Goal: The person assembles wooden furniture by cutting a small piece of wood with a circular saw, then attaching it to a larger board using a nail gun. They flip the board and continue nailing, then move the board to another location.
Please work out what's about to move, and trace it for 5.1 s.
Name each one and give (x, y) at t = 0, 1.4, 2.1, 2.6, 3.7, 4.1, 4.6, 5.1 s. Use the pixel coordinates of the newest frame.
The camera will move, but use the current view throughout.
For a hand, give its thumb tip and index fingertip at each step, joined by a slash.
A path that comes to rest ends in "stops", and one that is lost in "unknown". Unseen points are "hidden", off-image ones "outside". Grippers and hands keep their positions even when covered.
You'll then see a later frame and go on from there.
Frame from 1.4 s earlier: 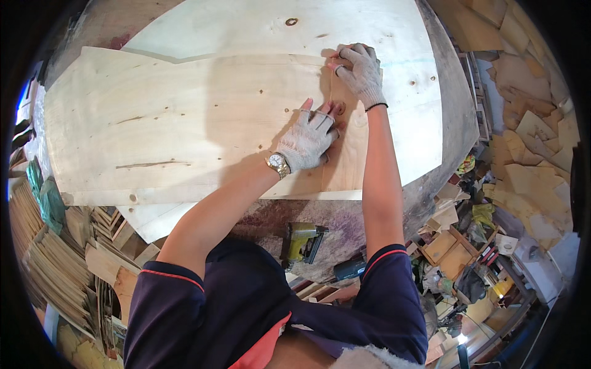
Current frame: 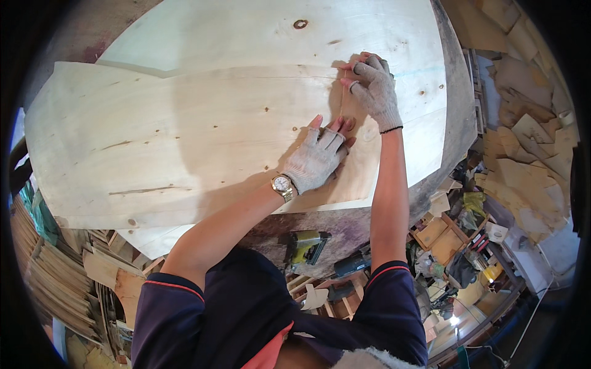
yellow pneumatic nail gun: (307, 246) (304, 237) (344, 220) (341, 213) (347, 228) (343, 224) (343, 214) (354, 207)
small rectangular pinkish plywood piece: (356, 138) (357, 151) stops
left hand: (333, 167)/(348, 142) (335, 148)/(344, 118) (335, 147)/(345, 121) (336, 148)/(346, 121) (336, 144)/(346, 119) stops
right hand: (346, 82)/(348, 70) (288, 247)/(302, 244) (330, 218)/(340, 208) (326, 212)/(335, 204) (333, 222)/(351, 219) (331, 220)/(336, 215) (328, 212)/(337, 205) (344, 203)/(350, 199)

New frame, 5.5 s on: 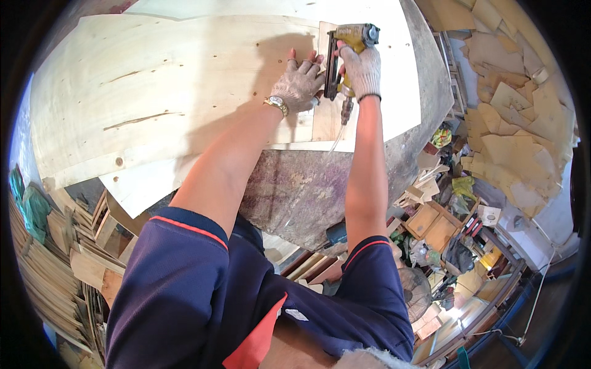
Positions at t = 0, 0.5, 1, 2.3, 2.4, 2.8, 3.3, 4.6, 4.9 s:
yellow pneumatic nail gun: (350, 46) (343, 30) (342, 39) (339, 100) (338, 103) (335, 126) (332, 146) (152, 212) (107, 238)
left hand: (317, 91)/(322, 71) (318, 93)/(318, 77) (316, 89)/(320, 69) (305, 76)/(308, 63) (306, 75)/(308, 63) (306, 75)/(308, 63) (307, 75)/(308, 63) (176, 226)/(162, 204) (123, 236)/(114, 224)
right hand: (337, 44)/(340, 50) (334, 30)/(334, 33) (334, 42)/(333, 45) (330, 108)/(331, 112) (329, 112)/(331, 117) (325, 134)/(327, 137) (321, 156)/(326, 154) (154, 236)/(143, 219) (111, 258)/(95, 244)

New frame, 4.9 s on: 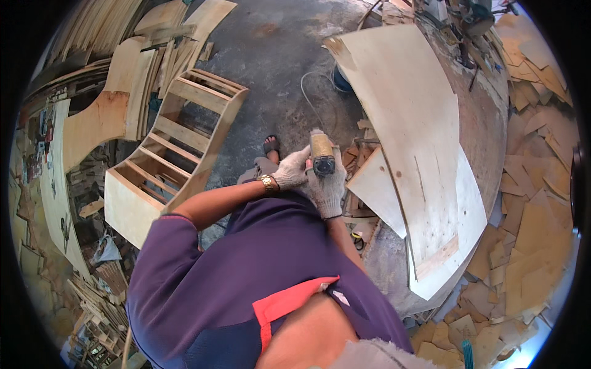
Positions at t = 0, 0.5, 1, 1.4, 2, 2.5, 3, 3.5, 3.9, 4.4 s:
yellow pneumatic nail gun: (321, 153) (364, 76) (348, 45) (365, 45) (330, 66) (342, 48) (325, 13) (345, 11) (359, 5) (350, 3)
left hand: (318, 170)/(320, 153) (269, 102)/(264, 103) (214, 69)/(215, 74) (226, 36)/(223, 36) outside (473, 82)/(476, 83) (473, 73)/(473, 72) (472, 69)/(471, 68) (481, 77)/(480, 77) (497, 84)/(496, 83)
right hand: (310, 163)/(328, 142) (345, 76)/(356, 79) (337, 45)/(346, 48) (358, 36)/(358, 43) (331, 58)/(328, 63) (345, 41)/(341, 52) (337, 10)/(315, 15) (350, 7)/(344, 15) (362, 1)/(358, 10) outside/(346, 7)

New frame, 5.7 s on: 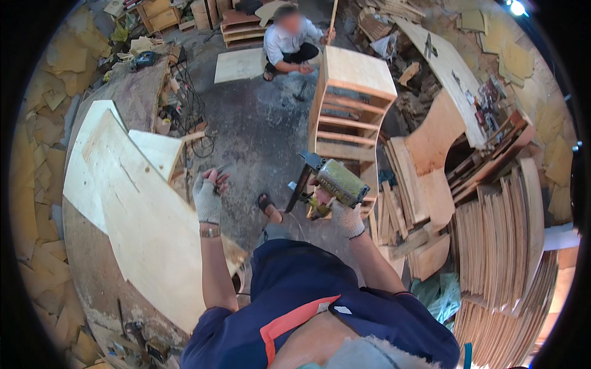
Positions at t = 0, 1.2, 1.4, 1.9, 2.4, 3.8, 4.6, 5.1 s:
yellow pneumatic nail gun: (331, 184) (240, 19) (235, 13) (195, 25) (143, 65) (115, 77) (107, 102) (109, 112)
strip of nails: (220, 172) (212, 51) (214, 42) (183, 47) (147, 80) hidden hidden hidden
left hand: (211, 172)/(213, 168) (217, 47)/(219, 48) (218, 39)/(219, 41) (186, 43)/(185, 48) (151, 77)/(147, 84) (112, 100)/(110, 107) (119, 150)/(114, 165) (117, 148)/(113, 163)
right hand: (317, 193)/(317, 180) (241, 41)/(233, 45) (240, 33)/(233, 37) (211, 32)/(204, 38) (158, 64)/(149, 74) (124, 86)/(128, 90) (122, 100)/(120, 102) (123, 110)/(117, 111)

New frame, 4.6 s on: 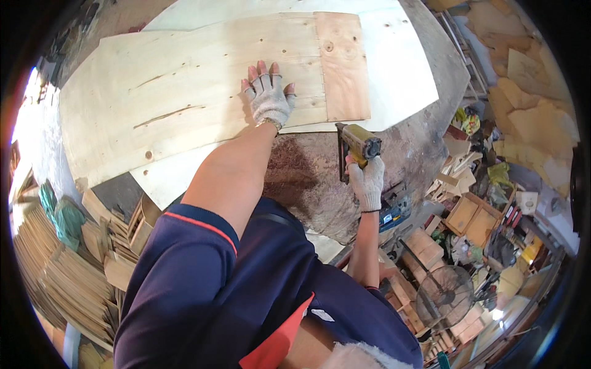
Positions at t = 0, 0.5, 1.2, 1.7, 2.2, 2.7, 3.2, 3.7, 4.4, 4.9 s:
yellow pneumatic nail gun: (358, 145) (346, 129) (345, 124) (342, 115) (341, 175) (331, 187) (326, 199) stops
long shaped plywood board: (185, 92) (185, 92) (185, 92) (185, 92) (185, 92) (185, 92) (174, 87) (147, 152) (125, 110) (119, 104)
small rectangular pinkish plywood piece: (344, 65) (344, 65) (344, 65) (344, 65) (344, 65) (344, 65) (353, 62) (383, 115) (368, 90) hidden
right hand: (348, 159)/(355, 149) (338, 142)/(353, 129) (337, 136)/(351, 127) (336, 130)/(351, 119) (336, 185)/(361, 168) (320, 193)/(344, 184) (272, 146)/(280, 122) (287, 150)/(282, 136) (347, 160)/(345, 142) (366, 105)/(399, 103)

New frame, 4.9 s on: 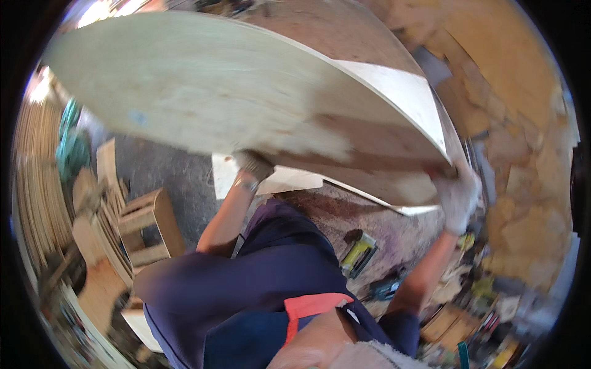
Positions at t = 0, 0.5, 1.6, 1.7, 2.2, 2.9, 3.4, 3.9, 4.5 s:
yellow pneumatic nail gun: (358, 254) (358, 254) (358, 254) (362, 246) (370, 251) (398, 215) (396, 211) (398, 203) (402, 203)
long shaped plywood board: (249, 92) (294, 148) (304, 145) stops
left hand: (247, 135)/(263, 127) (222, 185)/(235, 187) (367, 181)/(371, 165) (379, 182)/(385, 165) (400, 181)/(406, 168) (401, 182)/(406, 169) (401, 182)/(406, 170) (402, 183)/(408, 170) (368, 155)/(371, 136)
right hand: (432, 167)/(445, 170) (350, 106)/(362, 119) (346, 251)/(356, 253) (342, 253)/(353, 255) (350, 254)/(362, 256) (383, 223)/(390, 223) (383, 220)/(389, 219) (385, 213)/(391, 212) (390, 209)/(394, 211)

